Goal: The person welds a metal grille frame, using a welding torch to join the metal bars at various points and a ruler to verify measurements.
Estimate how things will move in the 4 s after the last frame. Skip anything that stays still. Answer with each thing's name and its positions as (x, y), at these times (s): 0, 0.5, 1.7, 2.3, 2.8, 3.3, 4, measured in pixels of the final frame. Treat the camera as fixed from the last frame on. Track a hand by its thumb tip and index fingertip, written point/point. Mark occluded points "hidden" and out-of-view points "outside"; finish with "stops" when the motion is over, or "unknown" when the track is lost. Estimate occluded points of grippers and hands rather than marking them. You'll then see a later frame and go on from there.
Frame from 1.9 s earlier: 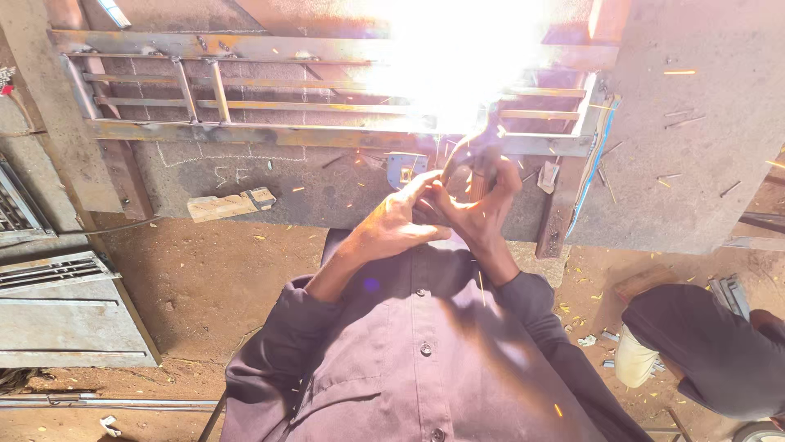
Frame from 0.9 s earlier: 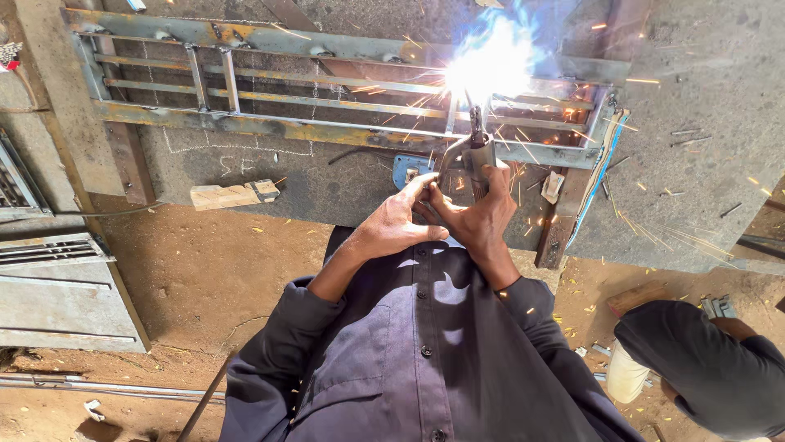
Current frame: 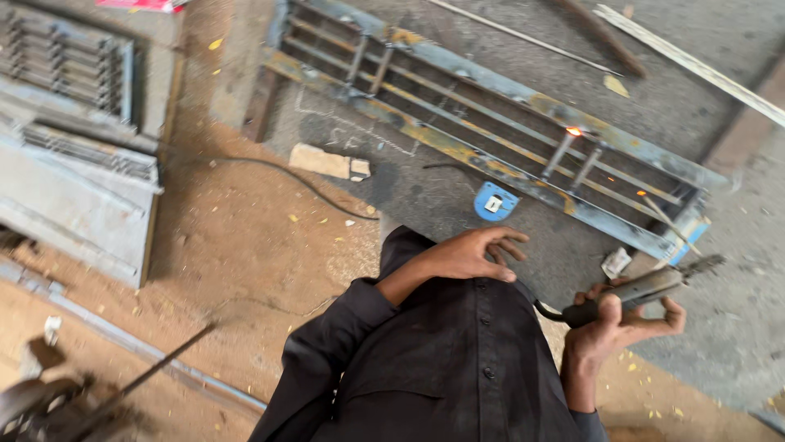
welding electrode holder with rod: (635, 292) (704, 346) (746, 301) (729, 353) (726, 361) (722, 369) (612, 279)
left hand: (512, 280)/(526, 238) (478, 263)/(480, 248) (342, 430)/outside (399, 301)/(426, 265) (391, 255)/(424, 230) (378, 243)/(402, 218) (390, 248)/(412, 227)
right hand: (613, 297)/(661, 302) (717, 350)/(741, 362) (694, 309)/(739, 319) (697, 354)/(741, 361) unknown

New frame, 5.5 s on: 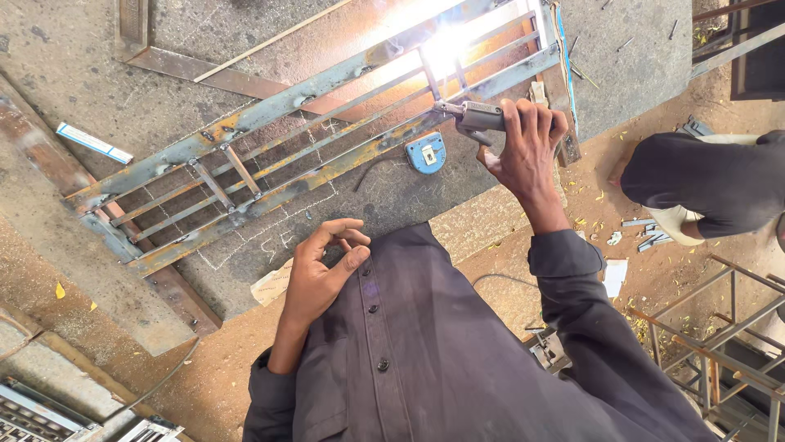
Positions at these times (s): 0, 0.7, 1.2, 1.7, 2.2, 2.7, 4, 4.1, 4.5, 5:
welding electrode holder with rod: (493, 119) (496, 121) (490, 121) (490, 125) (468, 131) (468, 129) (462, 128) (470, 131) (510, 163) (494, 151)
left hand: (367, 253)/(359, 224) (366, 254)/(359, 226) (362, 255)/(355, 228) (360, 254)/(353, 228) (356, 250)/(349, 223) (355, 251)/(348, 227) (358, 254)/(349, 229) (359, 254)/(350, 229) (394, 242)/(386, 218) (442, 228)/(433, 206)
right hand: (484, 153)/(504, 103) (486, 154)/(508, 106) (481, 154)/(503, 106) (480, 158)/(500, 111) (460, 157)/(478, 112) (462, 156)/(477, 111) (456, 158)/(473, 109) (457, 159)/(478, 111) (510, 174)/(521, 159) (485, 161)/(512, 143)

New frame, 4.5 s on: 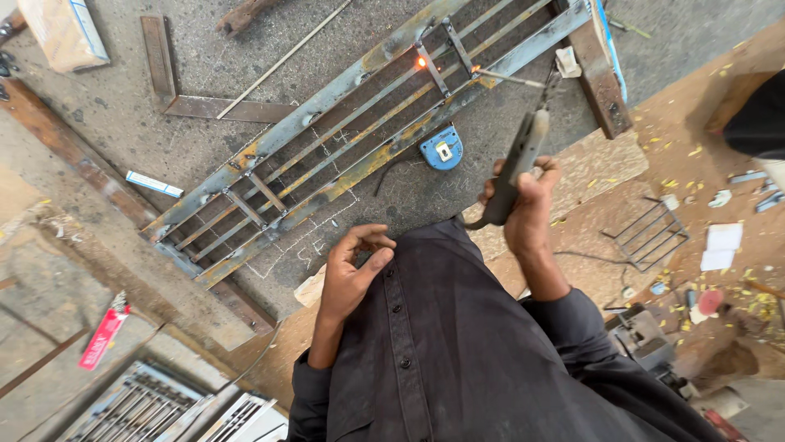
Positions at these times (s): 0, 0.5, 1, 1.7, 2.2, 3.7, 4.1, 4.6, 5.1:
welding electrode holder with rod: (520, 162) (504, 149) (504, 146) (524, 148) (525, 130) (515, 126) stops
left hand: (390, 253)/(384, 228) (441, 237)/(434, 213) (419, 194)/(406, 177) (375, 135)/(371, 136) (378, 134)/(367, 136) (373, 131)/(365, 132) stops
right hand: (516, 176)/(537, 154) (489, 162)/(529, 136) (490, 160)/(526, 133) (486, 181)/(549, 140) (517, 158)/(513, 141) (514, 153)/(501, 132) (512, 155)/(501, 131) (511, 156)/(502, 130) (502, 156)/(500, 135)

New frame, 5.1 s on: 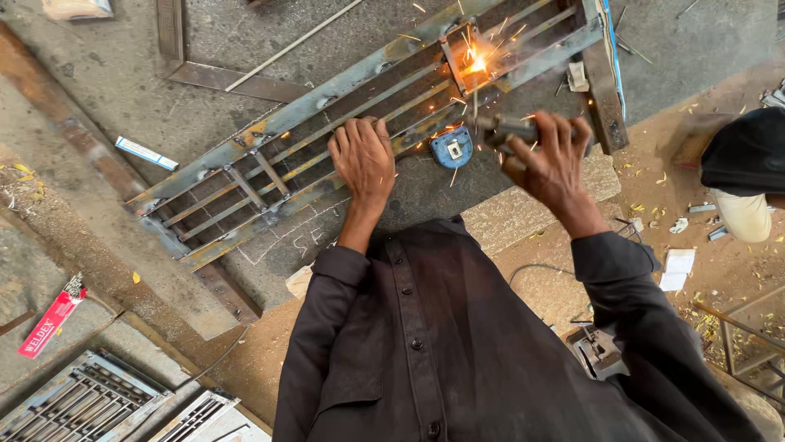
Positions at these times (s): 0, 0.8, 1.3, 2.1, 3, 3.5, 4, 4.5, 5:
welding electrode holder with rod: (518, 131) (498, 132) (500, 132) (505, 133) (395, 237) (250, 263) (237, 253) stops
left hand: (380, 120)/(370, 123) (378, 118)/(369, 120) (380, 119)/(370, 121) (382, 121)/(373, 121) (358, 274)/(359, 242) (233, 306)/(222, 275) (227, 294)/(208, 260) stops
right hand: (506, 159)/(508, 137) (493, 158)/(481, 142) (496, 155)/(484, 140) (496, 163)/(490, 142) (396, 265)/(428, 202) (246, 281)/(282, 236) (232, 267)/(272, 224) stops

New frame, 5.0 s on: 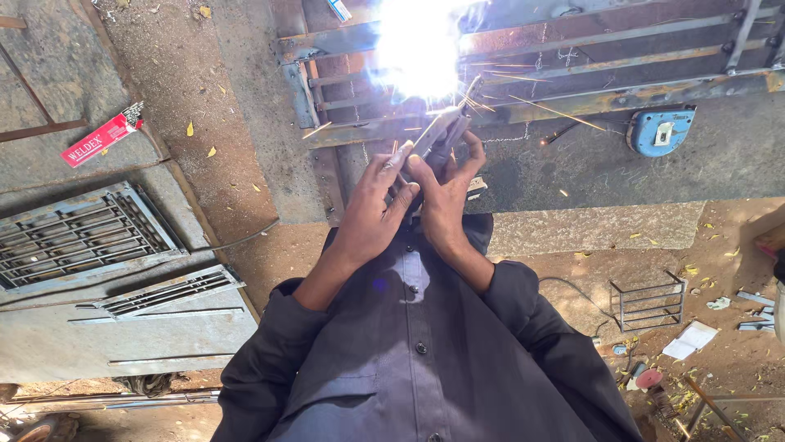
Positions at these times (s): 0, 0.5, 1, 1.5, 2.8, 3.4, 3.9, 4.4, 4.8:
welding electrode holder with rod: (437, 144) (434, 145) (433, 144) (444, 163) (433, 165) (454, 166) (469, 146) (463, 139) (457, 141)
left hand: (417, 188)/(408, 142) (414, 187)/(407, 140) (413, 186)/(406, 139) (419, 197)/(419, 158) (412, 200)/(408, 158) (423, 204)/(426, 163) (445, 163)/(447, 132) (439, 161)/(440, 130) (438, 162)/(436, 132)
right hand: (416, 162)/(463, 132) (413, 160)/(463, 131) (411, 162)/(461, 134) (422, 182)/(469, 153) (413, 182)/(462, 153) (427, 187)/(479, 161) (453, 151)/(499, 130) (444, 150)/(484, 125) (442, 149)/(481, 125)

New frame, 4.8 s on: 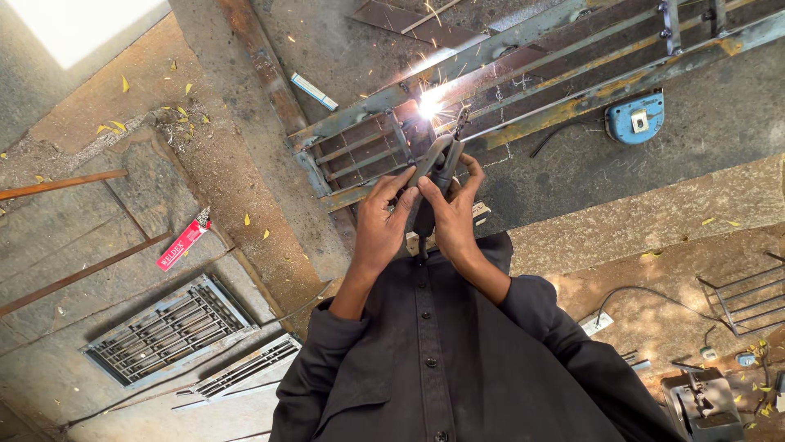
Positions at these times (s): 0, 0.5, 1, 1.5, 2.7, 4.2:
welding electrode holder with rod: (435, 172) (431, 172) (440, 174) (447, 180) (441, 182) outside
left hand: (418, 191)/(413, 168) (414, 190)/(409, 167) (419, 191)/(416, 168) (429, 197)/(424, 174) (424, 199)/(419, 177) (538, 213)/(551, 187)
right hand: (426, 181)/(460, 156) (422, 183)/(455, 157) (436, 192)/(466, 162) (443, 203)/(473, 166) (438, 206)/(465, 169) outside

